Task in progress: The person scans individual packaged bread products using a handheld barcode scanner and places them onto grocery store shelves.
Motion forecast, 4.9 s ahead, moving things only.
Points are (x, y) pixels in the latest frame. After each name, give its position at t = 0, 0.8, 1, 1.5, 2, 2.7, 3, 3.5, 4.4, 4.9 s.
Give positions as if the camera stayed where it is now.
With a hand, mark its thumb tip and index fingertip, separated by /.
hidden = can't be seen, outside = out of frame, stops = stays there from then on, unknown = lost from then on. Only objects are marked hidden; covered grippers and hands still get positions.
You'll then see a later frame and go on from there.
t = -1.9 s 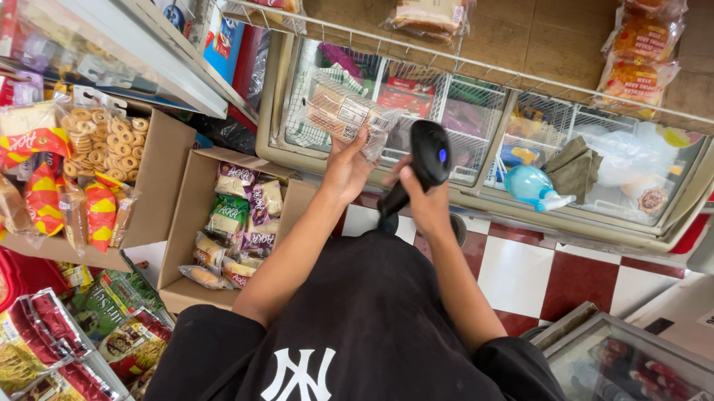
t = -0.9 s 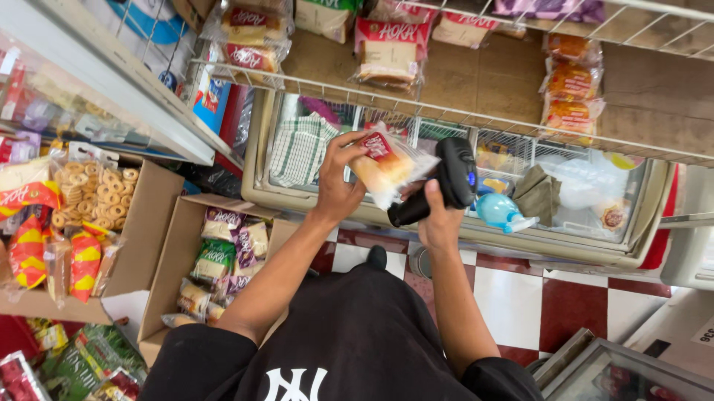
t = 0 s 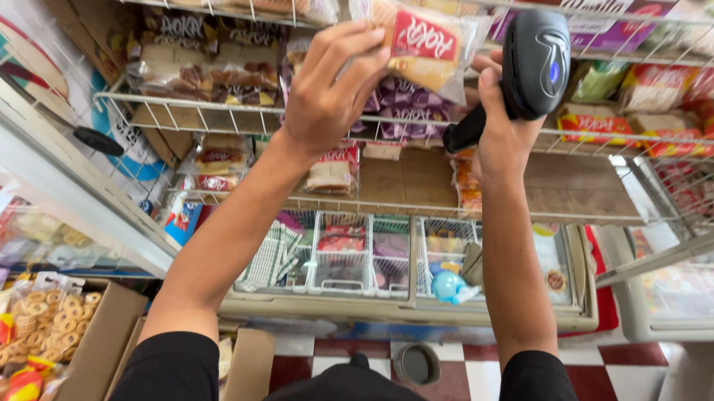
black handheld barcode scanner: (531, 69) outside outside outside outside (307, 228) (258, 323) (253, 380) (246, 373) (244, 361)
red-label Aoka bread pack: (422, 47) outside outside outside outside hidden hidden hidden hidden hidden
orange-label Aoka bread pack: outside outside outside outside outside outside outside outside outside (221, 385)
left hand: (386, 67)/(383, 51) outside outside outside outside (262, 245)/(263, 242) (232, 359)/(234, 358) outside outside outside
right hand: (486, 76)/(500, 52) outside outside outside outside (288, 242)/(285, 227) (251, 345)/(246, 334) (249, 400)/(258, 393) (238, 393)/(243, 386) (235, 389)/(242, 376)

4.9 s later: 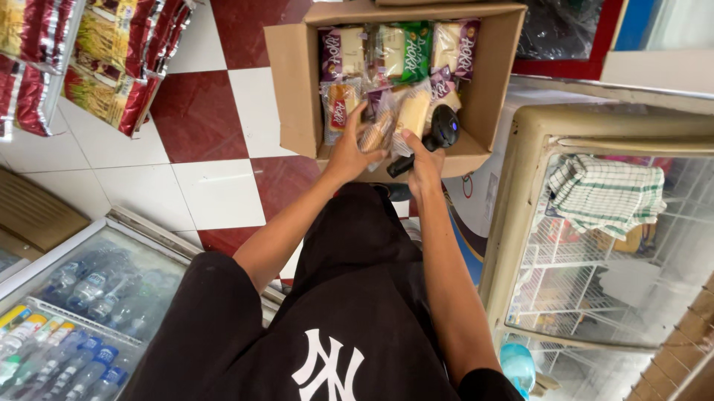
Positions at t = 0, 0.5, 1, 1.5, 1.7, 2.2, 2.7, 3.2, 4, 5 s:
black handheld barcode scanner: (440, 131) (424, 141) (444, 148) (568, 252) (585, 319) (587, 351) (612, 338) (612, 336) (625, 357) (649, 361)
red-and-yellow Aoka bread pack: (377, 128) (372, 138) (386, 140) (529, 211) (591, 289) (598, 313) (580, 279) (595, 292) (601, 345) (658, 329)
orange-label Aoka bread pack: (412, 116) (398, 133) (422, 144) (636, 301) outside outside outside outside stops
red-label Aoka bread pack: (340, 108) (348, 104) (369, 101) (667, 256) outside outside outside stops
left hand: (385, 156)/(364, 107) (368, 132)/(356, 122) (380, 129)/(373, 115) (513, 206)/(525, 176) (575, 281)/(601, 261) (579, 312)/(604, 290) (564, 283)/(568, 267) (577, 298)/(581, 278) (632, 330)/(623, 324) (639, 311)/(630, 307)
right hand: (408, 135)/(419, 124) (395, 145)/(403, 135) (413, 152)/(422, 141) (539, 245)/(557, 227) (572, 308)/(575, 287) (592, 341)/(595, 328) (601, 315)/(613, 334) (608, 322)/(605, 325) (598, 342)/(612, 343) (637, 350)/(644, 350)

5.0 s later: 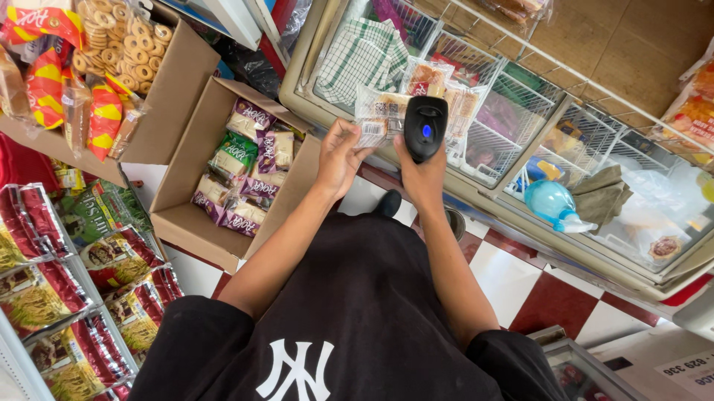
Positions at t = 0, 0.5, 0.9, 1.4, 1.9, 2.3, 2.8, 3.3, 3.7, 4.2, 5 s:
black handheld barcode scanner: (424, 127) (402, 171) (408, 169) (417, 160) (511, 141) (566, 141) outside hidden hidden hidden outside
red-and-yellow Aoka bread pack: (385, 116) (413, 108) (420, 104) (418, 100) (448, 106) (480, 123) (663, 4) hidden hidden hidden hidden
left hand: (357, 129)/(354, 134) (376, 126)/(374, 128) (382, 126)/(379, 128) (379, 119)/(379, 123) (444, 185)/(442, 174) (433, 107)/(439, 84) (569, 25)/outside unknown
right hand: (398, 138)/(417, 127) (380, 184)/(384, 182) (385, 183)/(388, 185) (391, 171)/(395, 170) (466, 145)/(491, 122) (523, 149)/(539, 120) outside unknown

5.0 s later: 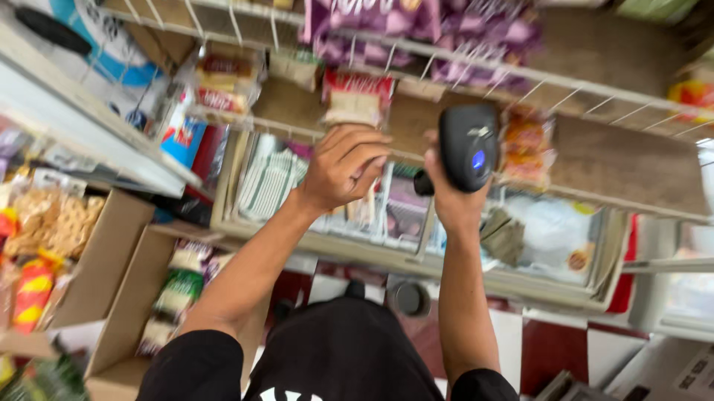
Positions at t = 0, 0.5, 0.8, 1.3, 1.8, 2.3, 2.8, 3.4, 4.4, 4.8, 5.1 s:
black handheld barcode scanner: (466, 147) (388, 242) (387, 244) (394, 247) (393, 247) (396, 248) (397, 246) (368, 267) (364, 274) (416, 248) (447, 228)
orange-label Aoka bread pack: (363, 212) (363, 212) (340, 226) (305, 236) (269, 250) (247, 260) (238, 263) (251, 256) (264, 261) (292, 265) (323, 259)
left hand: (383, 158)/(385, 154) (360, 246)/(353, 224) (358, 245)/(346, 228) (354, 259)/(349, 233) (344, 249)/(333, 231) (344, 245)/(332, 232) (339, 243)/(330, 232) (326, 233)/(327, 225) (332, 236)/(327, 221) (348, 254)/(346, 221) (348, 244)/(346, 216)
right hand: (432, 158)/(444, 141) (373, 246)/(375, 246) (371, 249)/(373, 248) (373, 251)/(378, 242) (365, 251)/(373, 248) (366, 251)/(377, 245) (368, 248)/(378, 245) (348, 277)/(352, 264) (344, 286)/(348, 283) (388, 259)/(402, 244) (408, 240)/(427, 224)

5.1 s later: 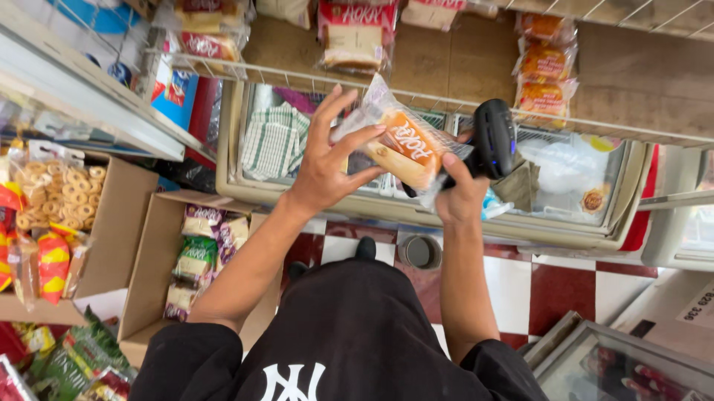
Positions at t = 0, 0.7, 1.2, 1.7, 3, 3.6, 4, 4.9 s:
black handheld barcode scanner: (491, 140) outside hidden hidden (381, 144) (398, 142) (390, 141) (406, 141)
orange-label Aoka bread pack: (404, 147) outside hidden hidden hidden hidden hidden hidden
red-label Aoka bread pack: (343, 127) (343, 127) (343, 127) (343, 127) (357, 128) (349, 136) (335, 140) (347, 144)
left hand: (378, 165)/(378, 128) outside unknown
right hand: (445, 157)/(465, 138) outside outside unknown

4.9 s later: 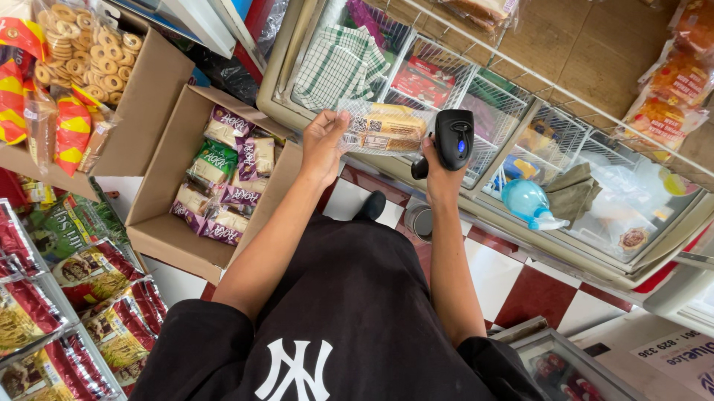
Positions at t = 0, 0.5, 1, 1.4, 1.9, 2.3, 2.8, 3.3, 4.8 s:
black handheld barcode scanner: (452, 139) (426, 142) (420, 150) (406, 153) (395, 167) (387, 173) (387, 175) (390, 176) (418, 175)
red-label Aoka bread pack: (387, 127) (390, 120) (398, 131) (390, 128) (389, 127) (390, 128) (390, 133) (393, 129) (425, 129)
left hand: (344, 115)/(344, 124) (353, 112)/(359, 122) (378, 138)/(380, 142) (369, 146)/(366, 145) (360, 138)/(364, 144) (361, 140)/(363, 147) (373, 145)/(366, 148) (367, 134)/(368, 149) (399, 139)/(399, 143)
right hand: (424, 143)/(436, 136) (402, 144)/(409, 143) (398, 151)/(405, 144) (387, 159)/(391, 155) (381, 177)/(382, 179) (372, 184)/(372, 186) (373, 186)/(372, 189) (376, 189)/(376, 188) (406, 187)/(412, 188)

